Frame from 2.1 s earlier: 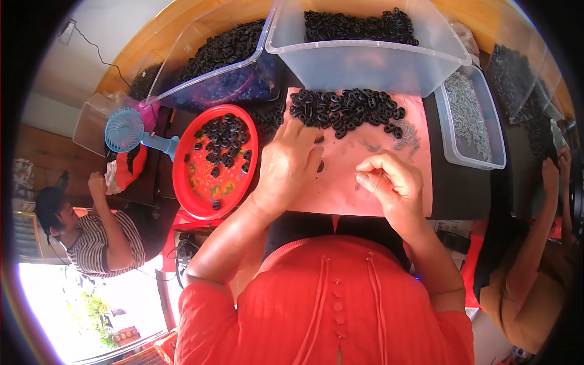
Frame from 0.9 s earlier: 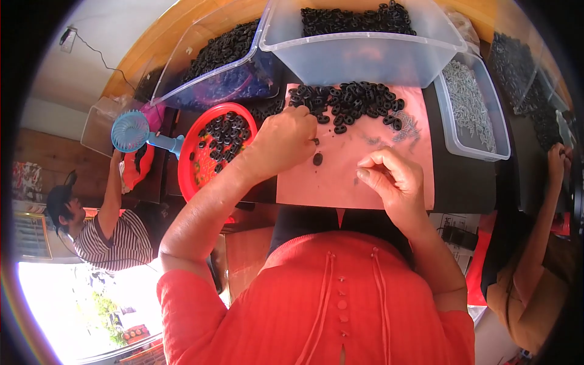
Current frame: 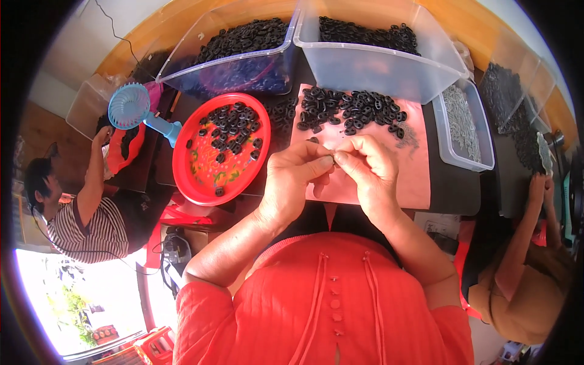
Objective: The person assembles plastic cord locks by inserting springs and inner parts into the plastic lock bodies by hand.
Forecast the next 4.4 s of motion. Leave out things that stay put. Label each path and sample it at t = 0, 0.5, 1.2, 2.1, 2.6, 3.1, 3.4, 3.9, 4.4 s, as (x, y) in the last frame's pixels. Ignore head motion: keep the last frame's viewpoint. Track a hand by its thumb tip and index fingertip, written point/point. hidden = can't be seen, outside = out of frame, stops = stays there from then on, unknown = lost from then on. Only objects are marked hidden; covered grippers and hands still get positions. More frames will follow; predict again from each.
small black cord lock plunger: (333, 160) (324, 163) (325, 165) (327, 168) (328, 170) (329, 172) (329, 173) (332, 171) (338, 177)
left hand: (327, 158)/(330, 157) (318, 162)/(320, 162) (321, 165)/(323, 166) (326, 170)/(325, 171) (327, 171)/(327, 172) (328, 172)/(328, 173) (330, 176)/(327, 176) (328, 174)/(328, 169) (320, 164)/(322, 163)
right hand: (339, 154)/(344, 154) (330, 164)/(335, 164) (336, 162)/(339, 160) (337, 168)/(340, 163) (338, 171)/(336, 164) (339, 169)/(342, 165) (337, 170)/(340, 166) (343, 171)/(346, 167) (351, 162)/(353, 159)

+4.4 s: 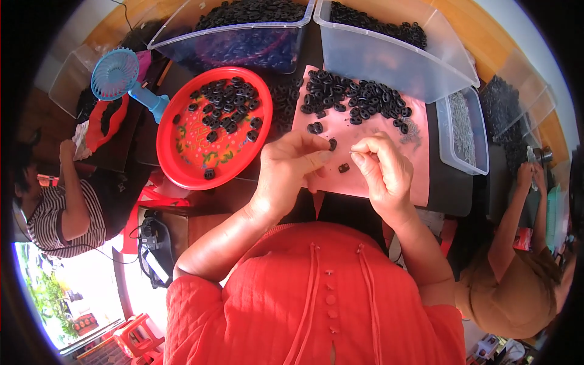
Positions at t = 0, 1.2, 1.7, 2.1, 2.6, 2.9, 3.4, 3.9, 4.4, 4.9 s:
small black cord lock plunger: (343, 168) hidden (345, 159) (342, 158) (340, 159) (341, 154) (341, 157) (333, 155) stops
tiny metal spring: (349, 151) hidden hidden hidden hidden hidden hidden (336, 155) stops
left hand: (323, 152)/(324, 151) (347, 174)/(345, 163) (343, 167)/(340, 168) (338, 160)/(337, 162) (332, 154)/(336, 160) (333, 157)/(337, 162) (333, 160)/(335, 160) (328, 157)/(330, 157) stops
right hand: (358, 153)/(361, 150) (354, 163)/(359, 158) (352, 161)/(356, 158) (350, 161)/(352, 159) (350, 160)/(351, 159) (350, 156)/(352, 155) (349, 159)/(352, 159) (341, 156)/(345, 154) (344, 153)/(347, 152) (344, 154)/(350, 152)

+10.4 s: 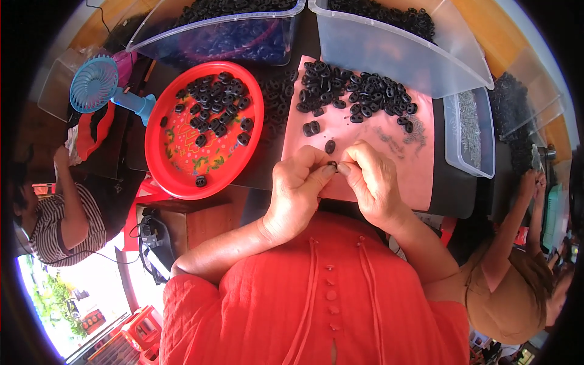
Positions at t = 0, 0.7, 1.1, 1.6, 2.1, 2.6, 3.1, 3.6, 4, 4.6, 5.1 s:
black oval cord lock body: (329, 146) (329, 146) (331, 142) (336, 144) (324, 152) (320, 155) stops
small black cord lock plunger: (333, 166) (299, 159) (302, 154) (309, 141) (308, 137) (313, 145) (320, 151) (321, 152) (322, 154) (323, 157) (307, 146)
tiny metal spring: (329, 160) (304, 156) (308, 151) (313, 137) hidden hidden hidden hidden hidden hidden (310, 142)
left hand: (331, 169)/(329, 171) (293, 160)/(295, 160) (297, 154)/(300, 155) (302, 140)/(306, 143) (302, 135)/(306, 136) (308, 145)/(310, 145) (315, 151)/(317, 152) (318, 153)/(318, 156) (316, 154)/(319, 157) (320, 157)/(321, 160) (301, 143)/(304, 147)
right hand: (343, 164)/(348, 161) (350, 141)/(357, 136) (345, 145)/(341, 139) (351, 146)/(352, 141) (338, 154)/(337, 147) (342, 131)/(346, 131) (332, 144)/(337, 141) (332, 147)/(339, 148) (334, 152)/(341, 149) (330, 154)/(337, 151) (334, 142)/(342, 140)

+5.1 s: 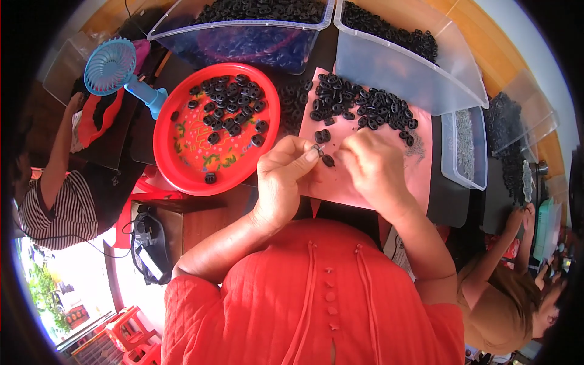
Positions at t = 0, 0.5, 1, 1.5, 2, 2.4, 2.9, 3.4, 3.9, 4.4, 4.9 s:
black oval cord lock body: (328, 161) (326, 161) (328, 171) (346, 157) (364, 144) (358, 160) (318, 172) (336, 167) (351, 143) (350, 147) (346, 156)
small black cord lock plunger: (318, 151) (313, 147) (339, 116) (342, 126) (334, 150) (323, 139) (331, 123) (335, 132) (334, 151) (335, 154) (337, 157)
tiny metal spring: (320, 148) (317, 142) (344, 112) (342, 129) (339, 146) (326, 134) (334, 118) (337, 126) (337, 147) hidden hidden
left hand: (312, 149)/(314, 152) (308, 147)/(311, 149) (334, 116)/(340, 120) (333, 125)/(342, 134) (329, 149)/(331, 151) (322, 140)/(325, 142) (322, 122)/(328, 123) (327, 130)/(332, 132) (328, 153)/(330, 153) (331, 158)/(332, 160) (335, 162)/(335, 164)
right hand: (342, 150)/(349, 148) (339, 162)/(337, 154) (334, 171)/(337, 162) (326, 173)/(331, 166) (372, 145)/(365, 132) (365, 161)/(359, 152) (320, 178)/(325, 164) (335, 172)/(338, 160) (355, 140)/(348, 135) (354, 143)/(347, 140) (351, 151)/(344, 147)

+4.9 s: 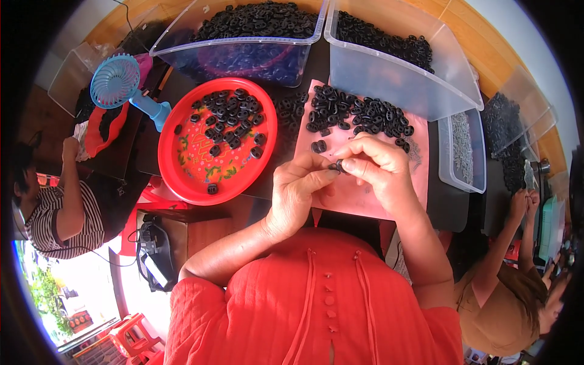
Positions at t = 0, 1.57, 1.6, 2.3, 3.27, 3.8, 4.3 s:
black oval cord lock body: (340, 165) (342, 177) (341, 178) (337, 190) hidden hidden hidden
small black cord lock plunger: (333, 167) (337, 179) (337, 179) (332, 190) hidden hidden hidden
left hand: (331, 172)/(332, 173) (344, 188)/(341, 166) (346, 192)/(343, 168) (343, 203)/(338, 183) (346, 194)/(356, 186) (351, 186)/(360, 178) (360, 184)/(365, 179)
right hand: (346, 160)/(339, 157) (349, 170)/(352, 176) (350, 171)/(352, 177) (345, 182)/(344, 195) (393, 166)/(393, 170) stops

